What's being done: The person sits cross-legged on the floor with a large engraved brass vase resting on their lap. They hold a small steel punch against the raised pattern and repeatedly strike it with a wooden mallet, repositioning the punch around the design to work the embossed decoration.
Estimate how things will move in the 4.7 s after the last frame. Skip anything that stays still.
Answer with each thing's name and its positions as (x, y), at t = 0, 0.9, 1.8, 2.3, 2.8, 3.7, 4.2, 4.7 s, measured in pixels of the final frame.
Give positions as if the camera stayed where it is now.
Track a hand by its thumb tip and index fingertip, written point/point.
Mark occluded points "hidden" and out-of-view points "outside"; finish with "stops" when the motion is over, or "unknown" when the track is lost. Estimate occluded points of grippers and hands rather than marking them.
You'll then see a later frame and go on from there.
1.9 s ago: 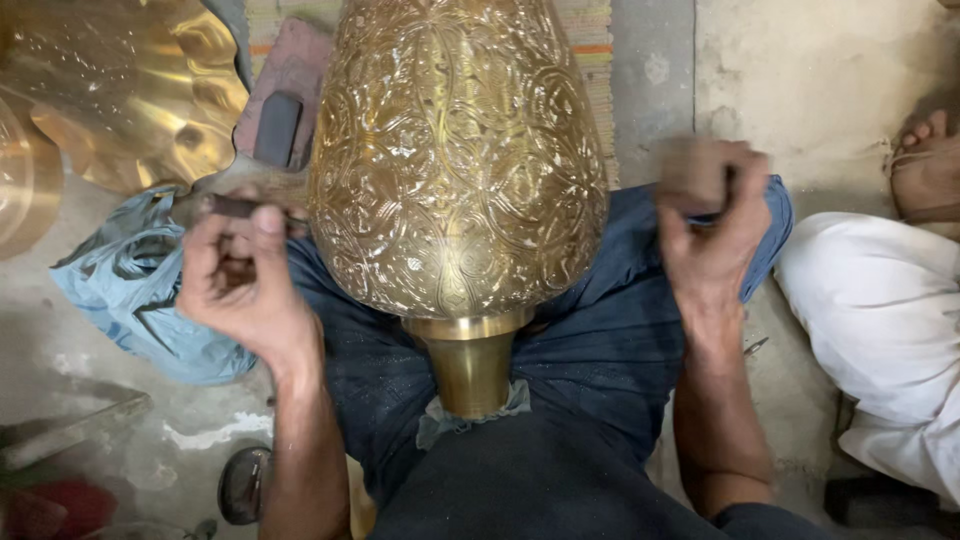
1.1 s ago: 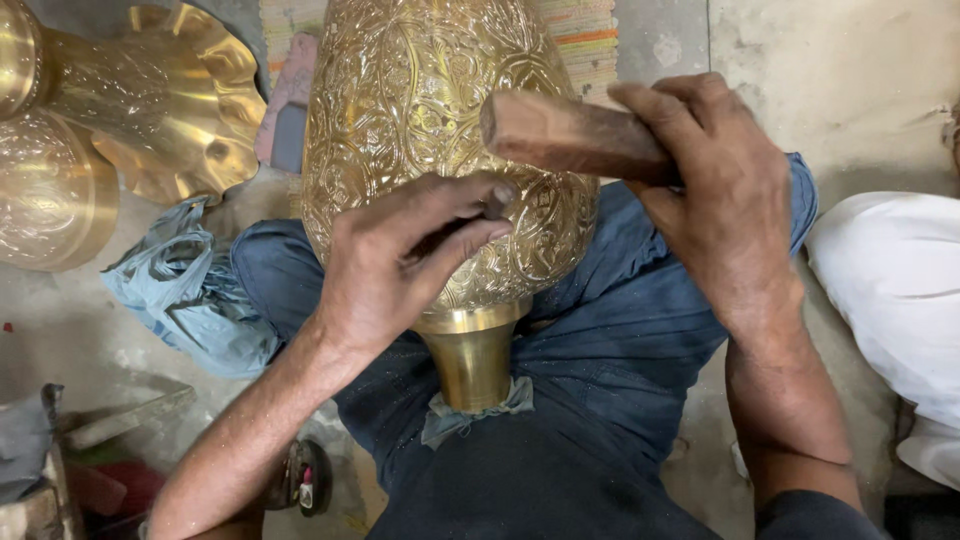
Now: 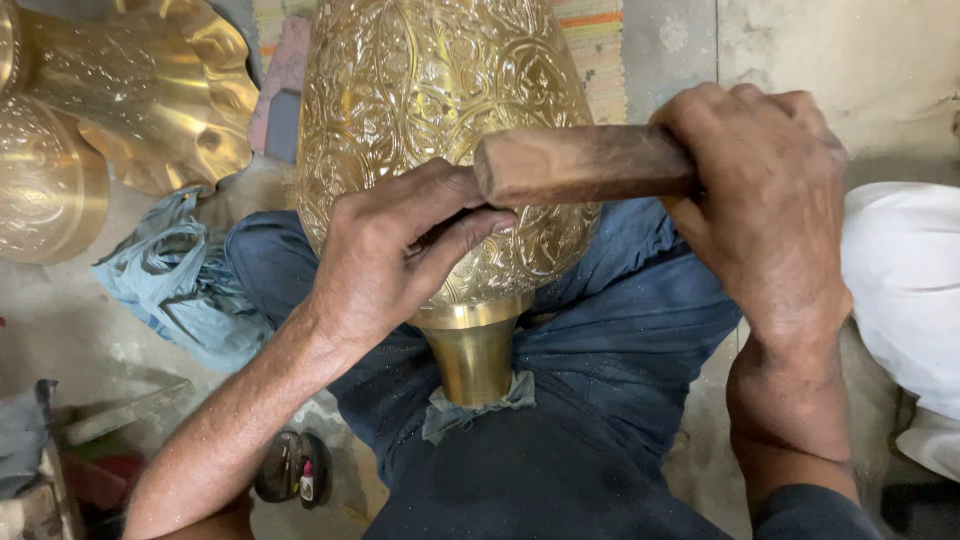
wooden mallet: (622, 162) (626, 156) (662, 137) (691, 101) (692, 137) (649, 122) (728, 54) (739, 54)
small steel punch: (495, 207) (503, 199) (514, 187) (518, 185) (567, 175) (293, 201) (322, 228) (292, 273)
large engraved brass vase: (447, 156) (447, 156) (447, 156) (447, 156) (447, 156) (437, 150) (468, 157) (448, 161)
left hand: (499, 229)/(500, 178) (505, 225)/(500, 184) (507, 225)/(502, 178) (505, 224)/(507, 178) (547, 220)/(559, 168) (326, 213)/(280, 182) (340, 237)/(309, 222) (307, 282)/(278, 262)
right hand: (654, 169)/(672, 142) (677, 162)/(674, 125) (670, 153)/(686, 110) (652, 155)/(694, 144) (696, 166)/(715, 140) (583, 216)/(662, 131) (652, 153)/(717, 106) (662, 142)/(716, 88)

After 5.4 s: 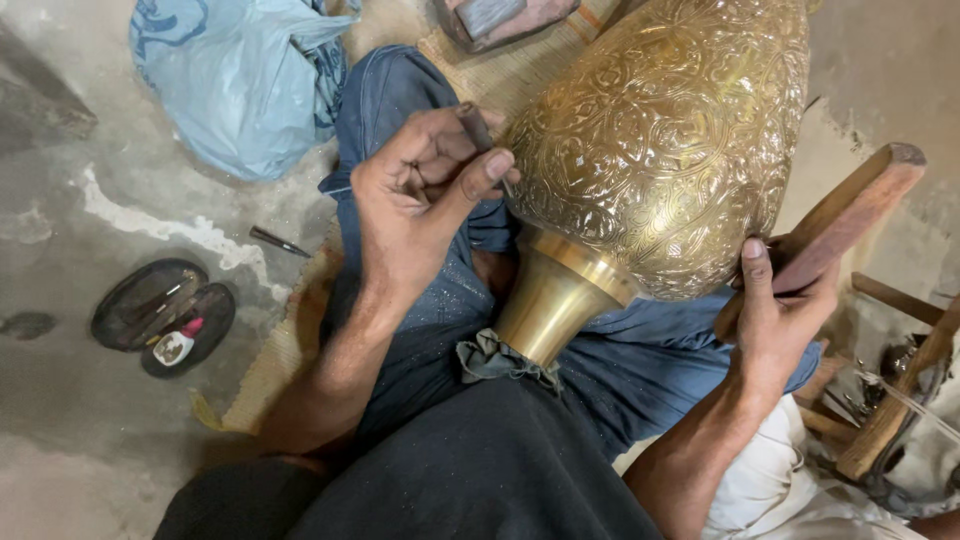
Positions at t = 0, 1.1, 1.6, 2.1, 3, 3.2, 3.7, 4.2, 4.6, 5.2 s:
wooden mallet: (828, 233) (715, 230) (728, 210) (758, 237) (766, 246) (772, 248) (748, 252) (727, 254) (826, 264) (724, 260)
small steel punch: (485, 143) (641, 187) (672, 215) (668, 218) (681, 218) (677, 220) (682, 219) (678, 224) (679, 215) (669, 227)
left hand: (496, 160)/(487, 120) (641, 212)/(652, 172) (662, 233)/(684, 195) (649, 239)/(671, 206) (658, 242)/(680, 209) (655, 239)/(676, 209) (661, 241)/(685, 206) (663, 240)/(690, 211) (655, 236)/(679, 205) (656, 241)/(680, 212)
right hand: (753, 245)/(785, 239) (709, 262)/(754, 239) (729, 238)/(770, 197) (758, 253)/(798, 242) (747, 275)/(781, 257) (744, 280)/(771, 263) (740, 278)/(778, 263) (732, 279)/(770, 263) (767, 254)/(791, 252) (735, 276)/(766, 270)

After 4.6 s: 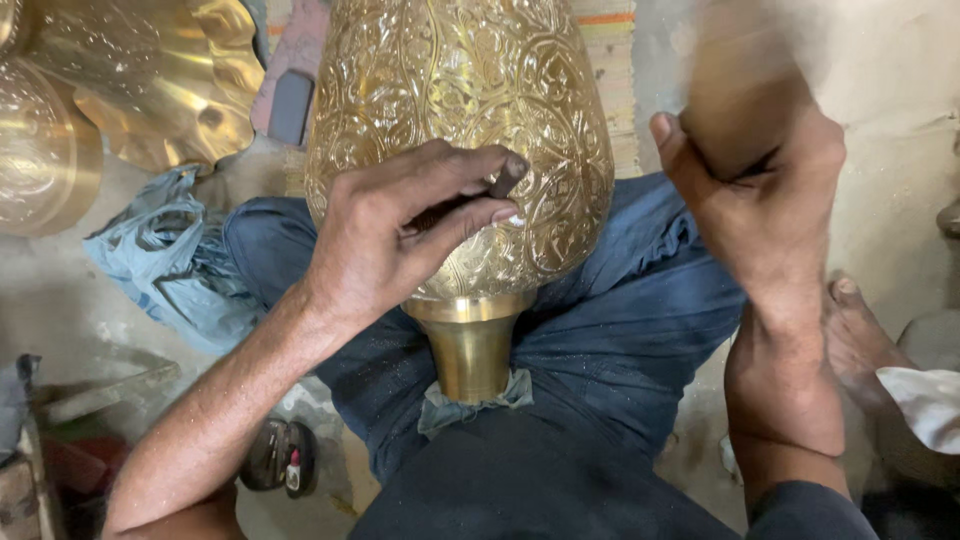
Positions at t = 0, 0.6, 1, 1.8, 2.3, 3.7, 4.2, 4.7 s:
wooden mallet: (742, 90) (625, 168) (781, 84) (624, 166) (623, 159) (614, 160) (600, 143) (615, 119)
small steel punch: (507, 179) (500, 201) (507, 183) (504, 195) (500, 187) (499, 189) (496, 164) (489, 160)
left hand: (497, 218)/(497, 170) (498, 224)/(497, 180) (496, 216)/(500, 163) (503, 222)/(500, 173) (499, 211)/(499, 161) (493, 213)/(493, 163) (486, 200)/(489, 160) (479, 198)/(482, 146)
right hand: (659, 132)/(677, 114) (660, 172)/(681, 146) (656, 136)/(697, 134) (675, 187)/(686, 149) (669, 177)/(683, 138) (652, 189)/(675, 143) (630, 185)/(639, 122) (640, 150)/(661, 95)

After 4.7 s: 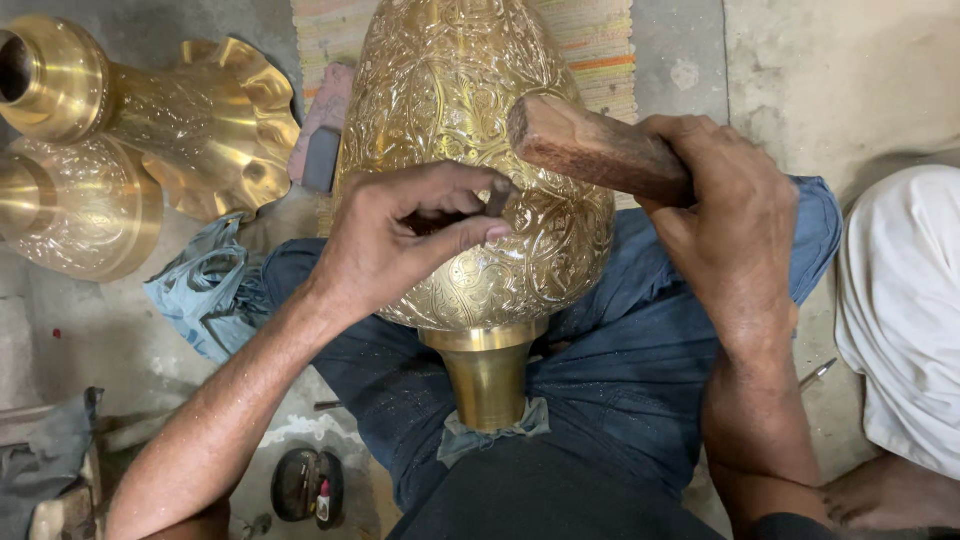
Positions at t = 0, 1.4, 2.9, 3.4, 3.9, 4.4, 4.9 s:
wooden mallet: (615, 154) (682, 142) (621, 204) (819, 192) (792, 153) (710, 153) (624, 194)
small steel punch: (498, 198) (512, 202) (518, 211) (514, 195) (517, 196) (520, 197) (515, 206)
left hand: (490, 233)/(491, 186) (496, 237)/(503, 192) (504, 238)/(523, 185) stops
right hand: (642, 181)/(656, 131) (640, 197)/(662, 177) (653, 211)/(673, 182) (746, 159)/(791, 158) (671, 179)/(702, 174) (657, 212)/(678, 182) (661, 209)/(684, 175)

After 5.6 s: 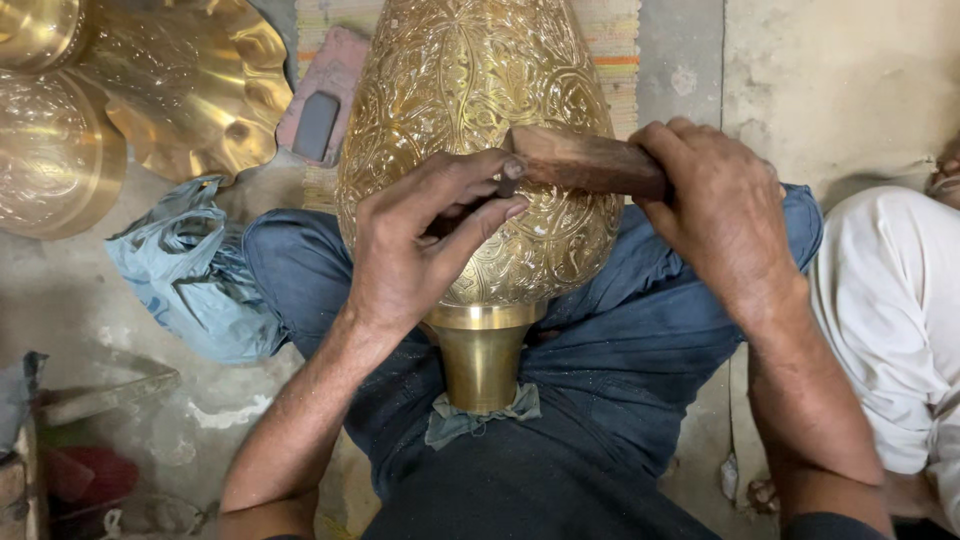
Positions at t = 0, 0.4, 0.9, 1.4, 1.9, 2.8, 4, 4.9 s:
wooden mallet: (603, 164) (641, 100) (627, 148) (627, 151) (656, 99) (680, 90) (691, 76) (674, 76)
right hand: (641, 193)/(645, 147) (692, 122)/(700, 77) (678, 155)/(685, 111) (661, 152)/(680, 119) (663, 169)/(681, 129) (665, 155)/(679, 119) (649, 144)/(662, 106) (649, 140)/(664, 111)

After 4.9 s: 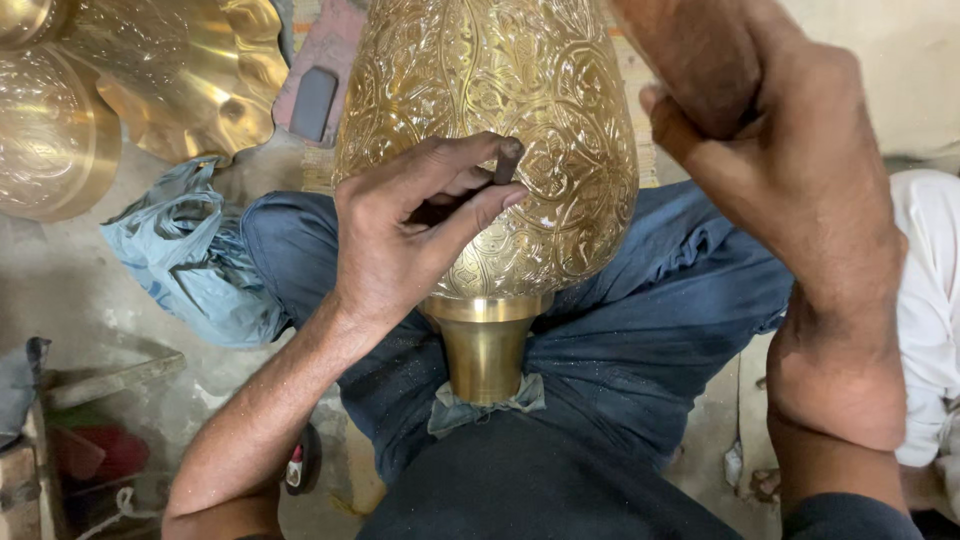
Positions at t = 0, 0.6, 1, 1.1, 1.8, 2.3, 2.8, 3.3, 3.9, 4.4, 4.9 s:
wooden mallet: (698, 52) (615, 130) (614, 133) (656, 73) (630, 94) (608, 126) (613, 130) (624, 91) (607, 129) stops
left hand: (511, 203)/(494, 153) (511, 201)/(497, 161) (512, 201)/(496, 165) (507, 199)/(494, 156) (508, 206)/(491, 163) (506, 203)/(487, 178) (503, 204)/(489, 168) (497, 203)/(479, 163) (491, 208)/(467, 170) stops
right hand: (667, 123)/(685, 92) (672, 126)/(688, 79) (674, 138)/(683, 96) (660, 144)/(682, 92) (662, 131)/(679, 92) (671, 126)/(676, 82) (663, 124)/(681, 86) (667, 133)/(681, 88) (682, 126)/(692, 89) (679, 112)/(676, 86) (663, 120)/(687, 90)

